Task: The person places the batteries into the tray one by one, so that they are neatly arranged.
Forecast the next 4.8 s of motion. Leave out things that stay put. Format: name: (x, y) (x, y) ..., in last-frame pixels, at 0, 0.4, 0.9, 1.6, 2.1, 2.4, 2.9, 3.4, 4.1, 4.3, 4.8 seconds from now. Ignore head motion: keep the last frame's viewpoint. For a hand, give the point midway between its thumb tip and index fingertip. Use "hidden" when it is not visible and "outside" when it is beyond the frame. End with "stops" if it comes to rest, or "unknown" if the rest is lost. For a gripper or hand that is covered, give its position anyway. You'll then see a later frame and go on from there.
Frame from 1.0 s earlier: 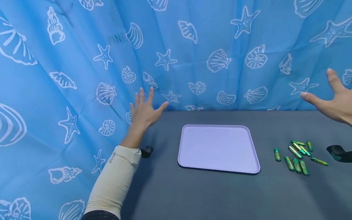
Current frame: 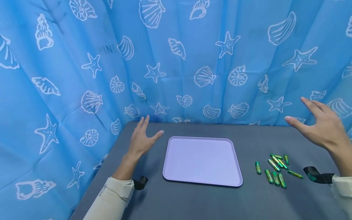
left hand: (158, 124) (161, 132) (163, 141) (168, 151) (170, 158) stops
right hand: (300, 107) (302, 115) (299, 123) (297, 134) (298, 142) (298, 148) (295, 160) (288, 171) (285, 180) (284, 181) (284, 176)

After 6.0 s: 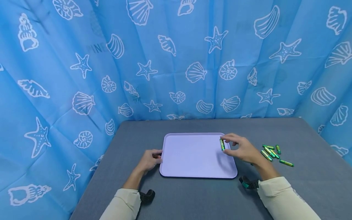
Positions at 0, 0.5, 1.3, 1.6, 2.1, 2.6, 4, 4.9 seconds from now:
green and gold battery: (222, 144) (199, 142) (172, 148) (168, 150) (166, 153) stops
right hand: (225, 145) (201, 143) (174, 148) (171, 150) (168, 152) (167, 152) (197, 141) (245, 146)

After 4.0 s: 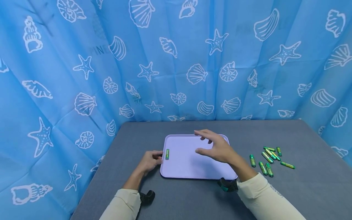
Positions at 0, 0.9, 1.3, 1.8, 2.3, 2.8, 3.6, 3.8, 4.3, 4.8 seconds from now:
green and gold battery: (269, 170) (269, 170) (269, 170) (269, 170) (269, 170) (269, 168) (269, 167) (268, 164) (264, 157) (252, 151)
right hand: (198, 142) (246, 147) (259, 151) (267, 155) (268, 159) (270, 165) (270, 165) (270, 162) (266, 156) (254, 150)

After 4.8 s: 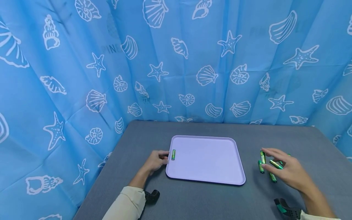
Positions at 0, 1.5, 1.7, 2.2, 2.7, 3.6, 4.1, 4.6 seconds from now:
green and gold battery: (263, 158) (204, 146) (198, 146) (186, 146) (179, 150) (176, 153) stops
right hand: (264, 156) (207, 146) (200, 146) (188, 146) (181, 150) (177, 153) (181, 150) (201, 142)

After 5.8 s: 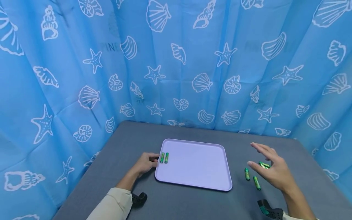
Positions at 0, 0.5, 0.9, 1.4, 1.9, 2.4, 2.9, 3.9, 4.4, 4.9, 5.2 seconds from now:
green and gold battery: (257, 183) (257, 183) (257, 183) (257, 183) (256, 182) (257, 182) (256, 178) (240, 164) (221, 156) (204, 152) (197, 151)
right hand: (253, 153) (260, 166) (259, 174) (256, 179) (256, 182) (257, 182) (257, 178) (241, 163) (223, 156) (205, 153) (198, 152)

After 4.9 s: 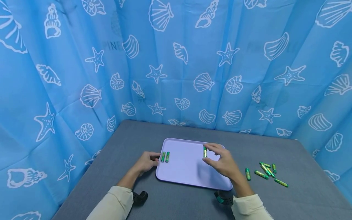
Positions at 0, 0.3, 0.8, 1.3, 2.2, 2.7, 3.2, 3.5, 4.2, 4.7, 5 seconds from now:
green and gold battery: (205, 152) (198, 151) (186, 150) (177, 150) (171, 156) stops
right hand: (206, 152) (199, 151) (188, 149) (179, 150) (172, 155) (176, 152) (195, 146) (209, 146) (241, 154) (249, 162) (249, 167)

